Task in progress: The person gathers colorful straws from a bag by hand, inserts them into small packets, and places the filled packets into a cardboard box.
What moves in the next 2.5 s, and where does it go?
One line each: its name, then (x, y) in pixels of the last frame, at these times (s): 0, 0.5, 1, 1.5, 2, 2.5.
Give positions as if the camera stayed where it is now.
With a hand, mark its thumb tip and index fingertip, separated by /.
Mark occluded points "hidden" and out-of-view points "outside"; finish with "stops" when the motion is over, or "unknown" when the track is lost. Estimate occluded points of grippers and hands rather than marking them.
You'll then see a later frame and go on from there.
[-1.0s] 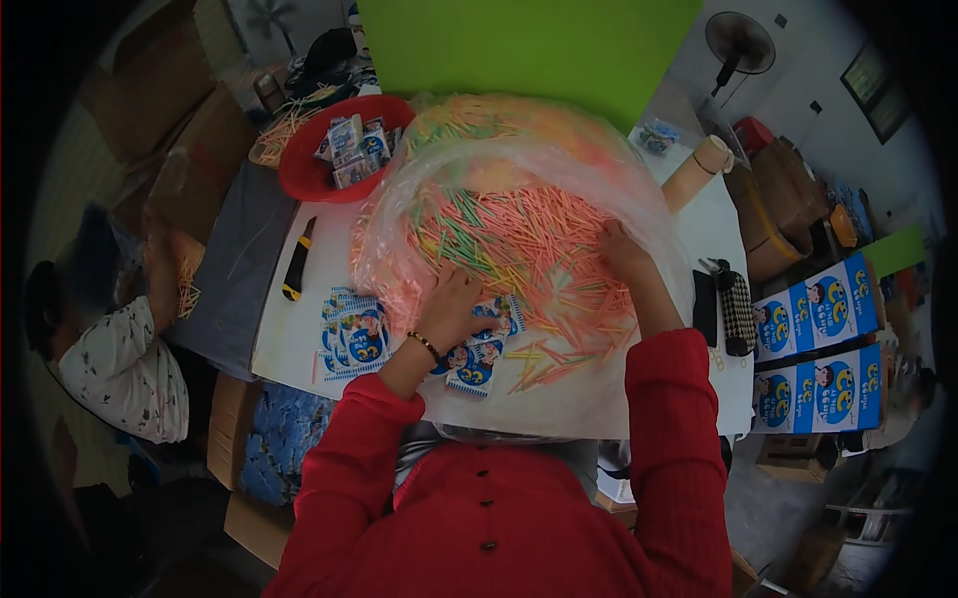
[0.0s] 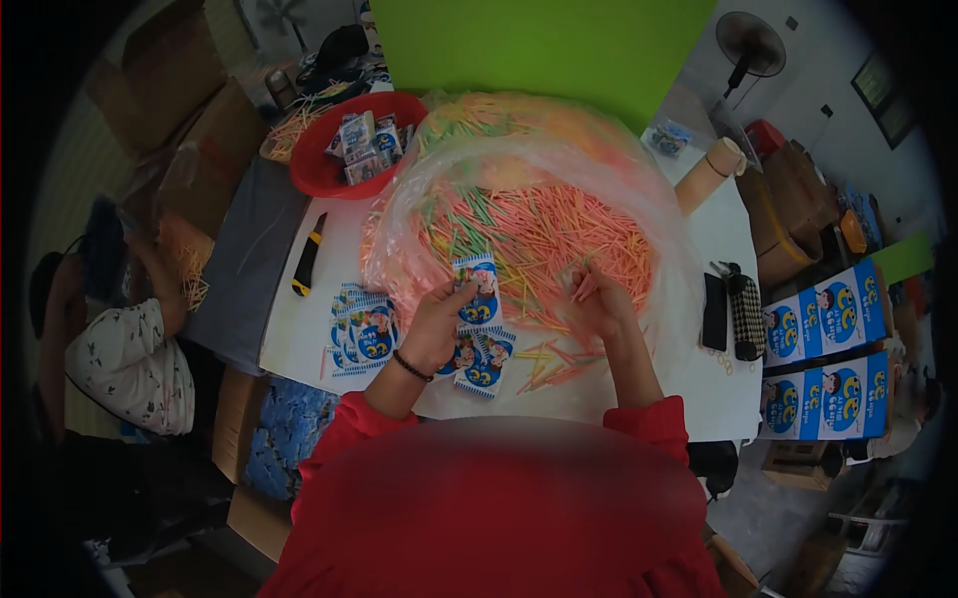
small blue and white packet: (477, 292) (522, 312) (528, 318) (549, 352) (505, 348) (505, 358)
bunch of pink straws: (579, 283) (566, 284) (582, 288) (596, 311) (604, 315) (543, 342)
left hand: (473, 281)/(484, 284) (515, 301)/(529, 295) (505, 307)/(518, 296) (537, 339)/(551, 328) (492, 346)/(504, 342) (499, 369)/(506, 356)
right hand: (590, 263)/(582, 264) (555, 288)/(550, 272) (583, 290)/(577, 284) (598, 304)/(592, 298) (599, 311)/(594, 305) (545, 336)/(533, 337)

